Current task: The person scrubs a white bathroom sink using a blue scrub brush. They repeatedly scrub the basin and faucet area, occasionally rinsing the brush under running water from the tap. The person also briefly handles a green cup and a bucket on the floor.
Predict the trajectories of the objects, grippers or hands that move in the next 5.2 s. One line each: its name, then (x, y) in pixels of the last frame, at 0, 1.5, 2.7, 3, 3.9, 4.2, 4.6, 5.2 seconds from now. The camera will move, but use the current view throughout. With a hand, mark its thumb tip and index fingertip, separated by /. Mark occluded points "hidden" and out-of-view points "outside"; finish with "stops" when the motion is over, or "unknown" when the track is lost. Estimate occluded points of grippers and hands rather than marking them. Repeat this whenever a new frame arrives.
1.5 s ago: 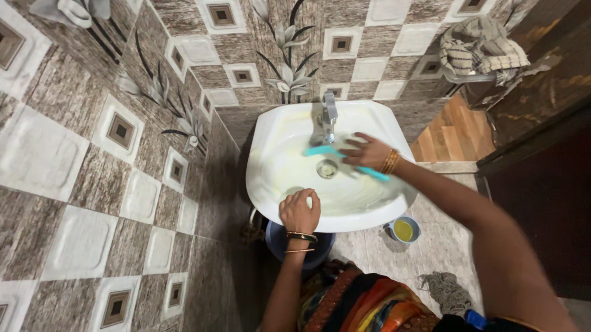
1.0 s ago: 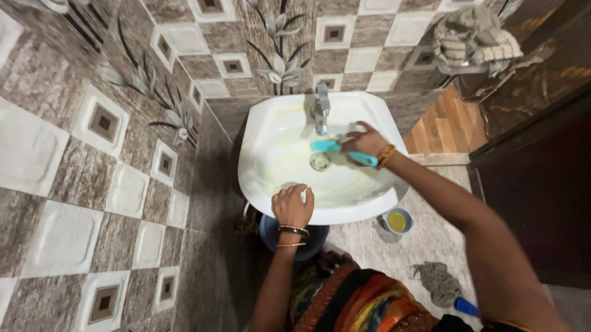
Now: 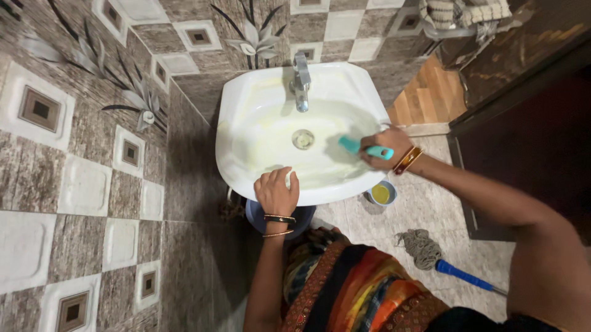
turquoise scrub brush: (365, 148) (301, 164) (282, 164) (257, 160) (252, 142) (280, 154) (336, 165) (320, 164)
left hand: (293, 174)/(289, 168) (223, 184)/(220, 166) (199, 162)/(214, 145) (200, 163)/(213, 147) (205, 163)/(216, 149) stops
right hand: (362, 153)/(362, 151) (296, 168)/(295, 167) (251, 176)/(272, 171) (234, 166)/(250, 165) (237, 140)/(249, 151) (272, 163)/(272, 158) (333, 180)/(332, 169) (310, 173)/(304, 174)

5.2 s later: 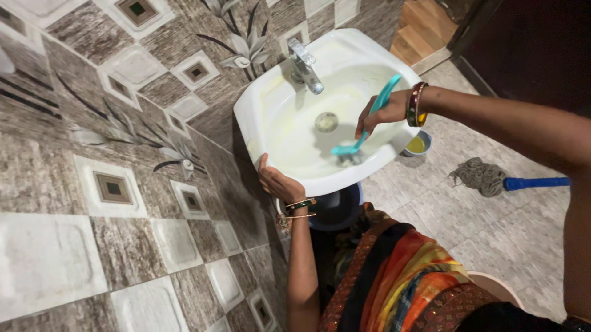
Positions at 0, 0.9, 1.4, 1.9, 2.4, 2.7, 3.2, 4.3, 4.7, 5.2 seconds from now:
turquoise scrub brush: (370, 120) (343, 145) (335, 156) (336, 149) (338, 148) (339, 153) (377, 124) (341, 165) (368, 124) (370, 109)
left hand: (267, 168)/(266, 155) (269, 168)/(267, 153) (274, 166)/(268, 153) (275, 167)/(269, 154) (275, 165)/(270, 154) (276, 165)/(270, 153) (277, 165)/(272, 154) (284, 165)/(274, 155) (284, 159)/(269, 153) (292, 154)/(276, 148)
right hand: (366, 132)/(358, 137) (343, 152)/(331, 154) (339, 164)/(326, 162) (335, 154)/(323, 155) (336, 154)/(326, 153) (340, 161)/(331, 157) (373, 138)/(366, 138) (346, 179)/(329, 170) (382, 144)/(357, 129) (362, 105)/(363, 109)

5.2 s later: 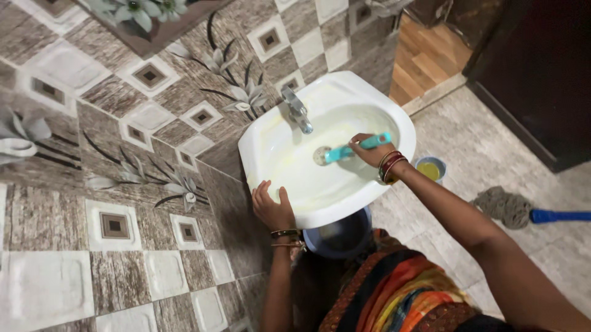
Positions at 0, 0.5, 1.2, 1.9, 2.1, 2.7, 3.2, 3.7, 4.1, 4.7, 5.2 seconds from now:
turquoise scrub brush: (357, 148) (338, 137) (375, 107) (333, 108) (353, 95) (346, 103) (357, 111) (362, 92) (354, 91) (350, 111) (362, 93)
left hand: (283, 188)/(268, 182) (285, 189)/(270, 182) (284, 186)/(270, 178) (282, 185)/(274, 178) (282, 186)/(272, 178) (276, 181)/(256, 165) (278, 180)/(255, 166) (272, 180)/(254, 165) stops
right hand: (349, 143)/(351, 147) (328, 139)/(334, 142) (362, 104)/(360, 106) (328, 104)/(333, 108) (343, 91)/(350, 97) (338, 100)/(343, 107) (353, 105)/(356, 109) (353, 89)/(358, 94) (348, 89)/(352, 93) (345, 111)/(350, 112) (354, 88)/(357, 92)

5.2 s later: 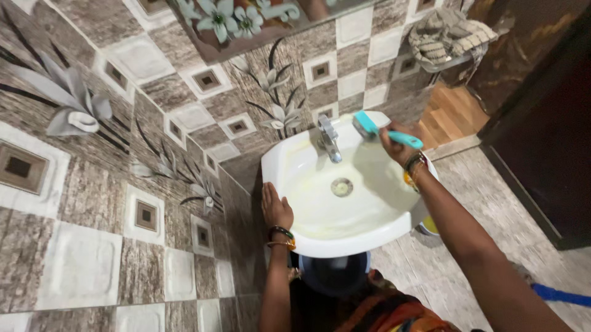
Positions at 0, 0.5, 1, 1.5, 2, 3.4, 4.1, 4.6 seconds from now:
turquoise scrub brush: (388, 133) (368, 137) (373, 156) (385, 170) (313, 175) (307, 171) (310, 163) (309, 158)
left hand: (284, 197)/(269, 182) (285, 197)/(269, 182) (285, 196)/(269, 182) (285, 199)/(269, 183) (284, 196)/(268, 181) (295, 190)/(275, 167) (315, 157)/(309, 147) (312, 153)/(301, 139)
right hand: (381, 128)/(383, 131) (361, 127)/(365, 137) (367, 153)/(371, 154) (377, 165)/(382, 168) (301, 181)/(310, 161) (302, 171)/(307, 167) (309, 177)/(310, 170) (314, 168)/(313, 160)

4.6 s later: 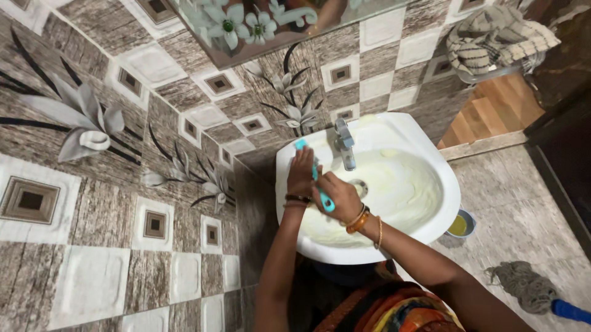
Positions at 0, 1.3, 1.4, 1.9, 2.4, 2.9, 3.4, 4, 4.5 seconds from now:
turquoise scrub brush: (315, 175) (334, 180) (332, 190) (326, 202) (356, 223) (387, 225) (385, 225) (385, 220) (378, 221)
left hand: (319, 166)/(310, 151) (330, 175)/(324, 158) (326, 179)/(321, 163) (320, 187)/(317, 168) (344, 214)/(343, 191) (358, 154)/(358, 138) (333, 143)/(332, 134) (353, 153)/(352, 171) (349, 170)/(359, 166)
right hand: (317, 192)/(316, 184) (333, 203)/(333, 193) (334, 215)/(332, 206) (333, 223)/(325, 215) (357, 244)/(353, 237) (385, 240)/(385, 236) (381, 242)/(384, 242) (381, 237)/(385, 239) (391, 253)/(367, 228)

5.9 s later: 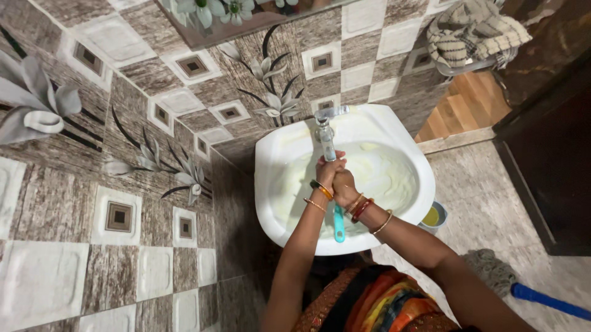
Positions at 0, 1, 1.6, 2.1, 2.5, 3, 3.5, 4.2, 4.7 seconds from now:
turquoise scrub brush: (338, 208) (338, 208) (338, 208) (338, 208) (338, 208) (338, 208) (363, 183) (379, 174) (353, 193)
left hand: (339, 161)/(339, 154) (316, 157)/(329, 158) (311, 159)/(326, 159) (323, 163)/(332, 163) (360, 127)/(359, 116) (296, 160)/(302, 152) (294, 181)/(299, 174) (297, 182)/(301, 179) (298, 185)/(301, 181)
right hand: (331, 166)/(324, 165) (339, 164)/(337, 163) (337, 161)/(329, 162) (341, 166)/(335, 165) (367, 127)/(363, 124) (353, 159)/(346, 158) (353, 184)/(347, 182) (376, 163)/(365, 168) (349, 198)/(341, 194)

